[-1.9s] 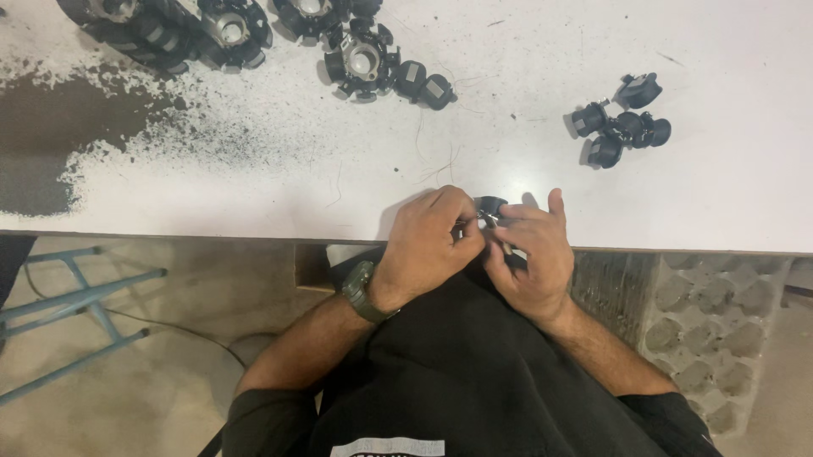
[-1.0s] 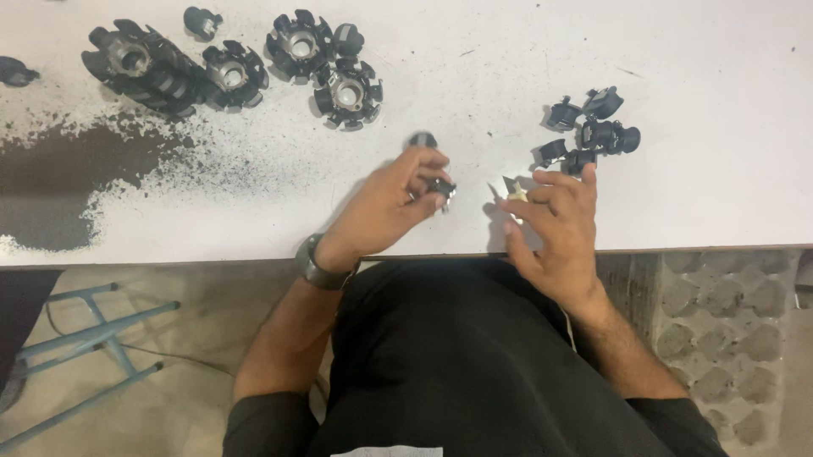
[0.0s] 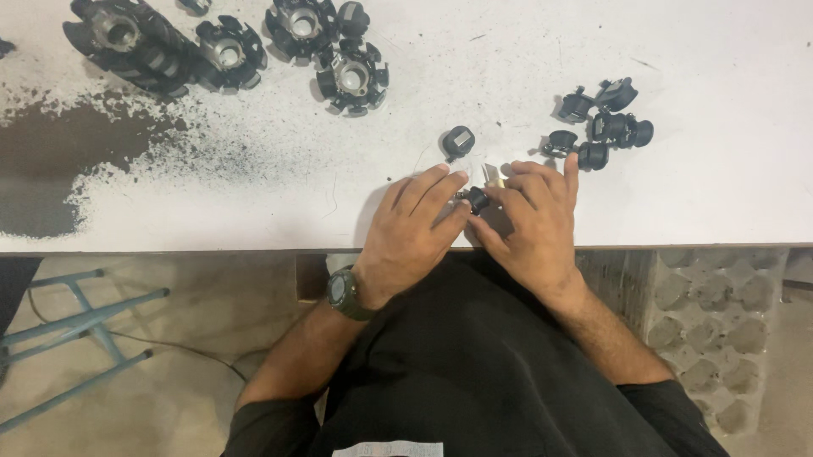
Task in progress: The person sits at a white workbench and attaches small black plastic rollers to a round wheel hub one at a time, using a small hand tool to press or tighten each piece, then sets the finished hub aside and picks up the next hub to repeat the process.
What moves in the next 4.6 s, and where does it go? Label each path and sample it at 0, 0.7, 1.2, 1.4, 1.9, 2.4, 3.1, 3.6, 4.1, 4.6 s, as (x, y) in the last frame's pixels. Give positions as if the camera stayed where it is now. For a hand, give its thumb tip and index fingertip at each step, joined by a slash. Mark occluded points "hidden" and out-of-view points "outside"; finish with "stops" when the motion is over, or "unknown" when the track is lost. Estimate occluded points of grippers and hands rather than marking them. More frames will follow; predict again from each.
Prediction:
small knife with taped handle: (493, 183) (519, 217) (491, 222) (496, 217) (485, 231) (483, 236) (484, 237) (483, 237) (485, 185) (489, 192)
small black roller: (475, 199) (465, 201) (466, 202) (466, 199) (461, 200) (460, 201) (454, 201) (452, 202) (462, 207) (471, 210)
left hand: (458, 215)/(464, 202) (450, 214)/(453, 202) (451, 216)/(450, 204) (452, 218)/(451, 205) (449, 220)/(450, 210) (449, 218)/(448, 212) (448, 217)/(451, 203) (443, 220)/(443, 210) (441, 215)/(443, 203) (446, 225)/(448, 215)
right hand: (476, 219)/(488, 191) (511, 225)/(524, 211) (482, 223)/(490, 213) (488, 218)/(495, 206) (477, 231)/(480, 221) (476, 234)/(478, 224) (475, 231)/(478, 227) (477, 232)/(471, 224) (470, 224)/(473, 196) (472, 229)/(481, 206)

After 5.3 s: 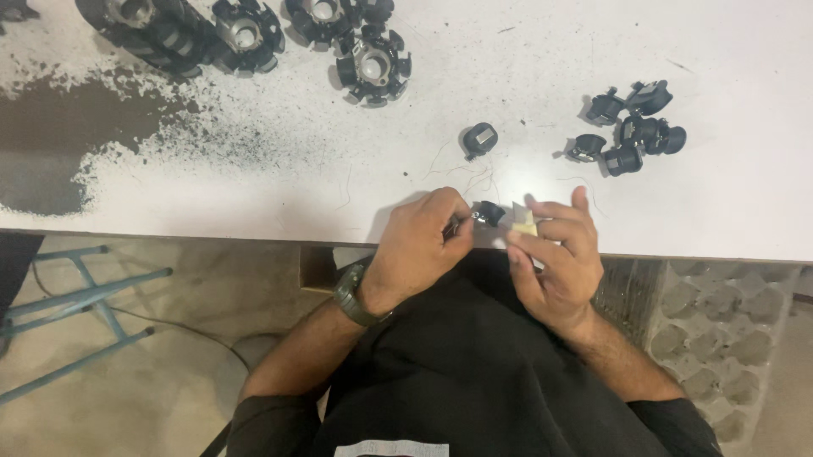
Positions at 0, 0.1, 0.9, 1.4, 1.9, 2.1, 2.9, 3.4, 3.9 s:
small knife with taped handle: (523, 225) (505, 242) (609, 186) (510, 182) (517, 191) (518, 194) (506, 238) (509, 245) (507, 253)
small black roller: (489, 213) (490, 215) (598, 180) stops
small black roller: (479, 140) (479, 140) (481, 139) (483, 190) (491, 206) (496, 207) (492, 207) stops
left hand: (470, 223)/(461, 217) (474, 224)/(464, 214) (499, 154)/(480, 111) (486, 204)/(482, 192) (479, 247)/(506, 219) (474, 227)/(487, 203) (475, 230)/(478, 216) (482, 227)/(485, 216) (472, 224)/(473, 216)
right hand: (505, 234)/(513, 228) (497, 246)/(515, 238) (596, 190)/(601, 184) (483, 223)/(493, 189) (490, 223)/(510, 204) (494, 225)/(512, 205) (499, 238)/(505, 229) (497, 240)/(503, 232) (496, 244)/(500, 242)

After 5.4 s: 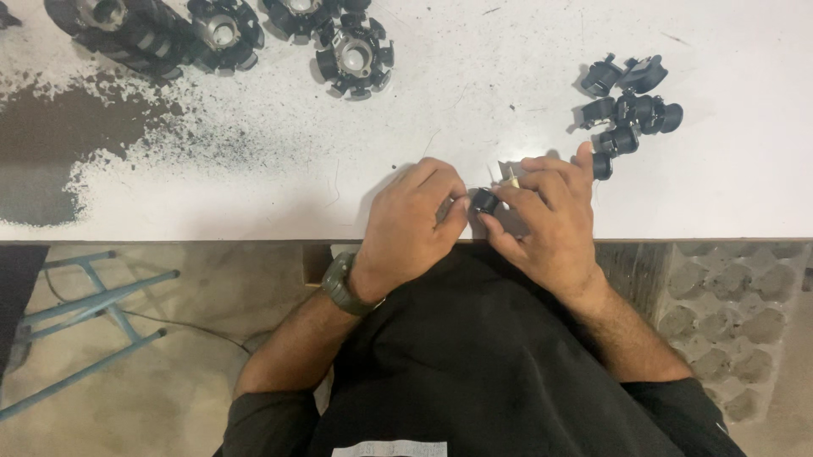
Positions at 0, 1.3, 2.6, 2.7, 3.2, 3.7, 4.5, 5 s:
small knife with taped handle: (509, 179) (521, 228) (402, 239) (463, 185) (487, 186) (549, 174) (507, 217) (500, 219)
small black roller: (484, 202) (502, 189) hidden hidden hidden hidden hidden hidden
round black hub with metal center: (354, 57) (354, 57) (354, 57) (352, 49) (414, 157) (441, 199) (474, 200) (469, 204)
round black hub with metal center: (301, 6) (301, 6) (301, 6) outside (367, 91) (372, 100) stops
left hand: (463, 205)/(458, 198) (478, 217)/(475, 207) (358, 90)/(296, 14) (376, 54)/outside (442, 177)/(407, 93) (451, 237)/(443, 142) (473, 204)/(469, 185) (468, 209)/(468, 195)
right hand: (489, 218)/(498, 193) (512, 216)/(512, 205) (402, 250)/(397, 240) (462, 193)/(448, 190) (491, 195)/(487, 190) (540, 184)/(556, 175) (500, 218)/(513, 208) (494, 218)/(500, 206)

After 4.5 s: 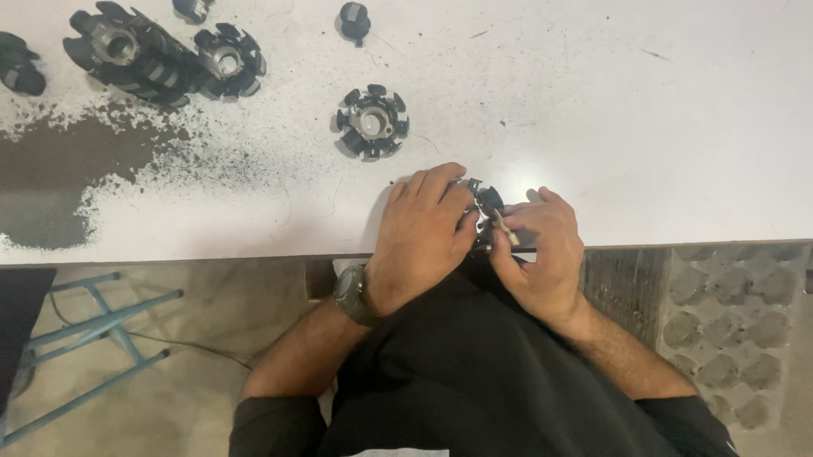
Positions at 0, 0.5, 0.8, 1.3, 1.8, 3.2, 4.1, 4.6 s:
left hand: (472, 217)/(467, 199) (467, 222)/(466, 209) (476, 218)/(470, 209) (463, 217)/(460, 213) (469, 217)/(466, 206) (456, 215)/(449, 209) (451, 203)/(451, 186) (455, 218)/(460, 204)
right hand: (498, 230)/(510, 220) (492, 230)/(498, 218) (493, 227)/(501, 216) (493, 230)/(501, 219) (491, 232)/(498, 221) (496, 230)/(498, 221) (492, 214)/(500, 206) (490, 215)/(499, 206)

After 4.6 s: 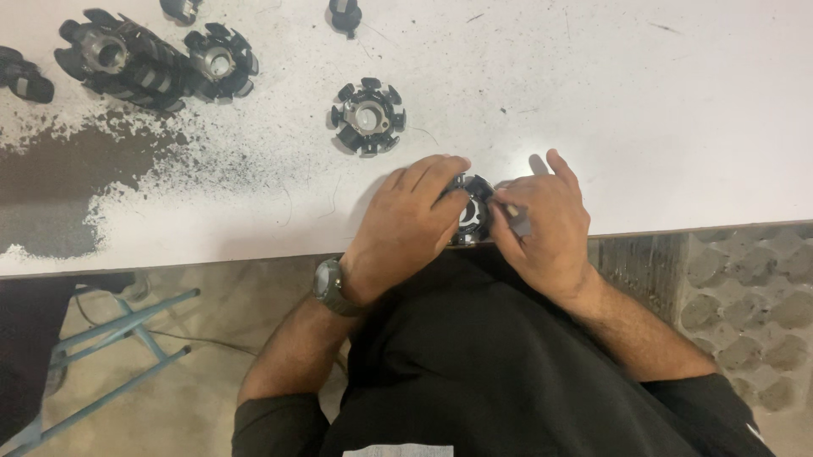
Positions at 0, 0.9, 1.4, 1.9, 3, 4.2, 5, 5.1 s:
small knife with taped handle: (509, 207) (498, 222) (498, 224) (532, 200) (506, 198) (505, 193) (500, 204) (501, 205)
round black hub with metal center: (464, 209) (469, 213) (471, 212) (502, 192) (654, 86) stops
round black hub with metal center: (367, 117) (367, 117) (367, 117) (367, 117) (454, 195) stops
left hand: (457, 209)/(461, 195) (457, 202)/(458, 186) (451, 216)/(451, 203) (401, 158)/(376, 131) (472, 204)/(454, 189) (417, 229)/(403, 230) (463, 198)/(456, 181) (462, 194)/(458, 181)
right hand: (494, 205)/(502, 195) (489, 218)/(495, 211) (488, 218)/(494, 212) (515, 194)/(522, 185) (495, 198)/(503, 185) (493, 192)/(501, 179) (492, 206)/(499, 192) (491, 206)/(498, 192)

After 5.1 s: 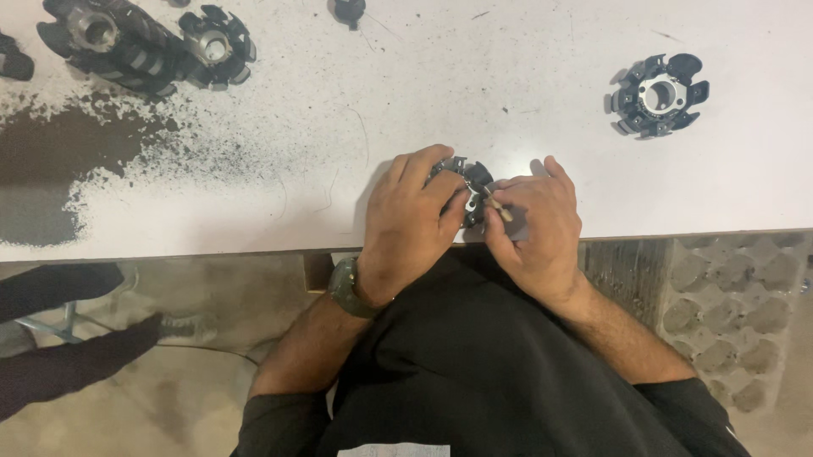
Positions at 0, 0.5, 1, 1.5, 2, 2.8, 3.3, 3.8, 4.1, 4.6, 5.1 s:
round black hub with metal center: (457, 193) (457, 193) (458, 193) (454, 195) (454, 197) (453, 197) (450, 198) (449, 198) (463, 208) stops
left hand: (462, 196)/(459, 182) (460, 204)/(458, 190) (461, 196)/(455, 188) (456, 195)/(449, 188) (461, 210)/(460, 201) (457, 196)/(450, 189) (454, 195)/(446, 192) (455, 200)/(441, 179) (460, 204)/(450, 190) (458, 202)/(459, 191) (463, 199)/(465, 182)
right hand: (491, 209)/(499, 195) (489, 205)/(491, 193) (490, 205)/(495, 192) (489, 208)/(491, 194) (487, 209)/(488, 198) (485, 212)/(489, 199) (482, 212)/(483, 201) (489, 193)/(496, 182) stops

